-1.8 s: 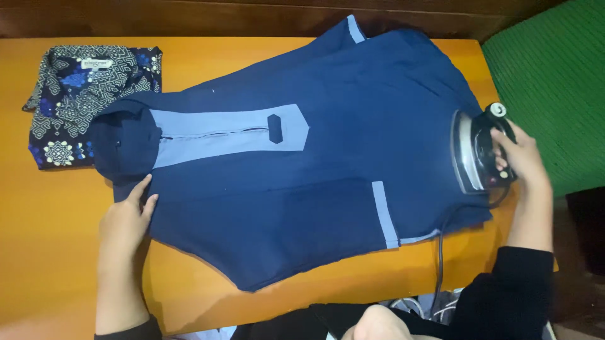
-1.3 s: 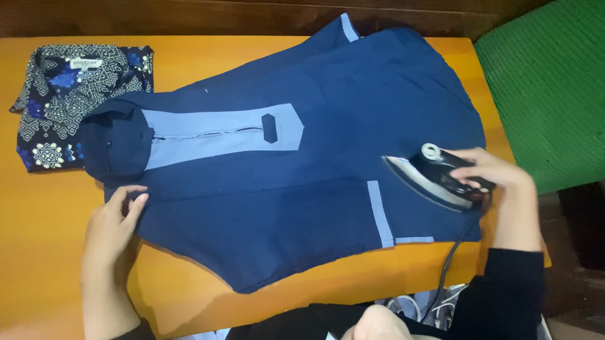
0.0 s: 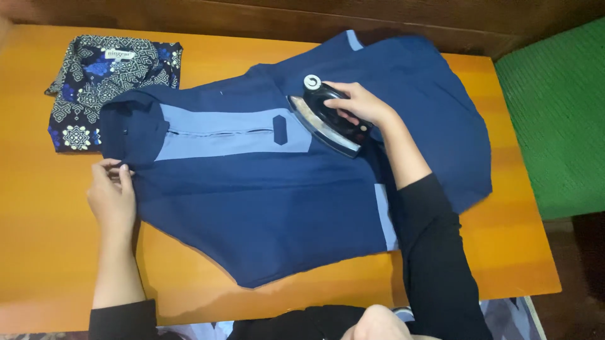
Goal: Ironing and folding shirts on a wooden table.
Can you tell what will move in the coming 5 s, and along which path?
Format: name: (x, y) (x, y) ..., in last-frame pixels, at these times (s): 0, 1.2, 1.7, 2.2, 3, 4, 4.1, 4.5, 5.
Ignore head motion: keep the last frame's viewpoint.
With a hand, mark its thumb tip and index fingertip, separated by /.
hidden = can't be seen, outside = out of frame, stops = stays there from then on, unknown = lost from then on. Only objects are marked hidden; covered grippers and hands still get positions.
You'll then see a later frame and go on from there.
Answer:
black and silver clothes iron: (329, 118) (475, 154) (506, 183) (413, 205) (262, 211) (261, 225) (237, 226) (283, 241) (391, 204)
left hand: (121, 170)/(113, 165) (118, 168)/(111, 165) (128, 172)/(117, 163) (198, 192)/(189, 189) (186, 192)/(181, 195) (170, 191)/(162, 200) stops
right hand: (328, 102)/(317, 82) (494, 135)/(502, 128) (527, 164)/(527, 159) (434, 209)/(427, 175) (260, 213)/(244, 187) (258, 230)/(239, 200) (237, 228)/(215, 198) (290, 241)/(265, 224) (404, 199)/(401, 169)

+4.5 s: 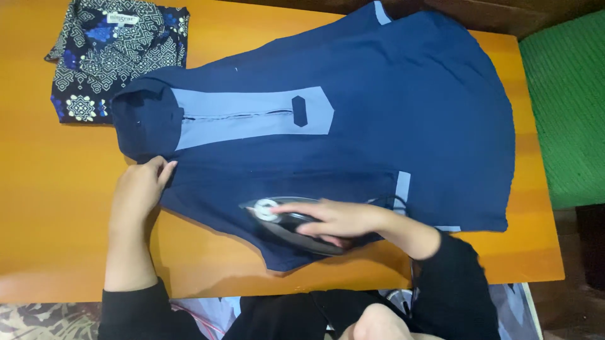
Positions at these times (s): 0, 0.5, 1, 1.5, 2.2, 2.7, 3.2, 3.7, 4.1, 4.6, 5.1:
black and silver clothes iron: (295, 227) (408, 193) (398, 144) (406, 118) (510, 146) (544, 228) (562, 232) stops
left hand: (173, 163)/(164, 175) (176, 165)/(166, 178) (216, 171)/(212, 156) (221, 171)/(208, 140) (218, 172)/(205, 141) (217, 172)/(203, 140) (232, 98)/(227, 84) (284, 44)/(272, 37) outside outside (293, 157)/(284, 154)
right hand: (302, 227)/(275, 208) (421, 187)/(419, 155) (406, 127)/(399, 106) (411, 97)/(413, 70) (529, 125)/(539, 104) (570, 214)/(583, 193) (521, 181)/(535, 161) (421, 168)/(424, 149) stops

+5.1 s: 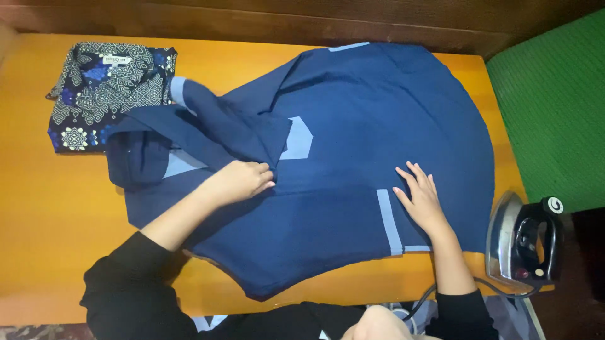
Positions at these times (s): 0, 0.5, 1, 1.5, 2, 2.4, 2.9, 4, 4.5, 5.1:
black and silver clothes iron: (523, 241) (523, 241) (523, 241) (523, 241) (523, 241) (513, 236) (507, 229) (401, 220) (327, 185) (319, 183)
navy shirt with light blue trim: (304, 168) (301, 164) (309, 155) (305, 163) (286, 162) stops
left hand: (272, 181)/(264, 178) (243, 121)/(232, 100) (353, 213)/(379, 174) (223, 168)/(225, 133) (207, 151)/(183, 124) (295, 244)/(311, 229) (341, 243)/(357, 214) (210, 186)/(191, 153) (211, 181)/(191, 151) (206, 179)/(186, 151)
right hand: (396, 189)/(397, 169) (394, 186)/(394, 168) (432, 175)/(409, 164) (406, 185)/(407, 172) (535, 224)/(572, 230) (529, 236)/(557, 213) (527, 227)/(551, 208) (431, 233)/(441, 188) (337, 183)/(331, 155) (330, 173)/(321, 157)

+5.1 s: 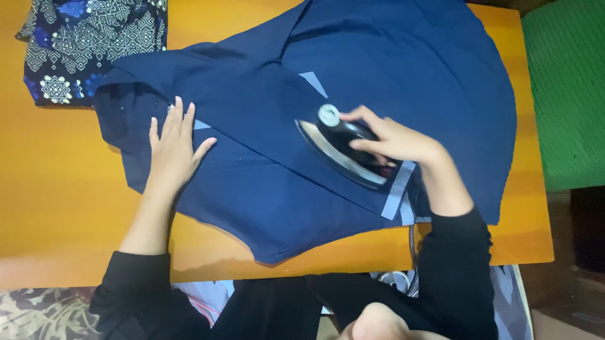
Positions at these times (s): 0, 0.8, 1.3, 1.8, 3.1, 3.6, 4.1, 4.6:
black and silver clothes iron: (346, 149) (261, 132) (235, 134) (354, 171) (307, 136) (399, 152) (391, 114) (365, 77)
left hand: (214, 138)/(192, 106) (201, 134)/(183, 104) (178, 134)/(173, 101) (208, 134)/(185, 106) (207, 138)/(183, 109) (206, 138)/(184, 109) (272, 197)/(272, 157) (274, 199)/(272, 161)
right hand: (352, 139)/(342, 120) (259, 122)/(243, 100) (225, 126)/(212, 104) (364, 166)/(356, 143) (312, 129)/(299, 103) (411, 142)/(403, 116) (399, 102)/(393, 73) (373, 57)/(368, 25)

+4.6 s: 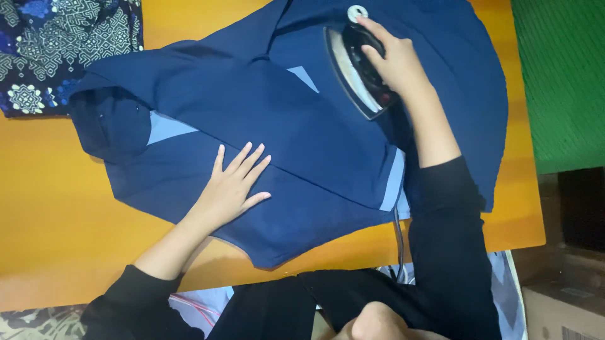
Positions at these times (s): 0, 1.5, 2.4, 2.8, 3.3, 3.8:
black and silver clothes iron: (359, 69) (507, 156) (523, 202) (534, 203) stops
navy shirt with light blue trim: (304, 125) (304, 125) (303, 120) (305, 117) (295, 152) (297, 176)
left hand: (271, 196)/(268, 157) (269, 193)/(268, 156) (251, 154)/(260, 140) (249, 174)/(252, 174) unknown
right hand: (367, 47)/(361, 14) (523, 148)/(538, 117) (542, 168)/(568, 152) (419, 118)/(428, 88) (378, 108)/(363, 80) (367, 111)/(347, 86)

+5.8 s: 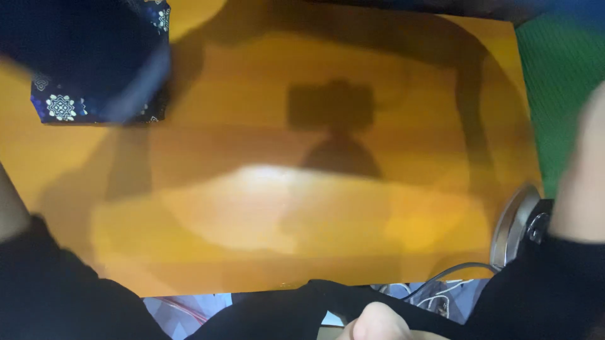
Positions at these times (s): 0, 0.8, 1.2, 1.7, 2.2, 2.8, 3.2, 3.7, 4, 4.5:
black and silver clothes iron: (523, 229) (523, 229) (523, 229) (523, 229) (538, 235) (519, 216) (443, 155) (453, 110) (516, 134) (420, 113)
navy shirt with light blue trim: (85, 42) (318, 115) (312, 118) (315, 121) (315, 119) (309, 111) (320, 116) (325, 122) (321, 117) (323, 122)
left hand: (11, 8)/(23, 7) (124, 257)/(124, 237) (121, 237)/(151, 208) (115, 278)/(120, 266) (138, 124)/(120, 102) (124, 86)/(113, 72) (118, 91)/(107, 73) (119, 88)/(105, 80) (114, 88)/(103, 75) (113, 85)/(101, 73)
right hand: (571, 77)/(583, 49) (465, 218)/(470, 214) (468, 191)/(472, 183) (490, 211)/(502, 203) (557, 234)/(591, 224) (534, 220)/(562, 189) (443, 148)/(446, 115) (443, 95)/(441, 70) (521, 118)/(537, 93) (415, 94)/(420, 102)

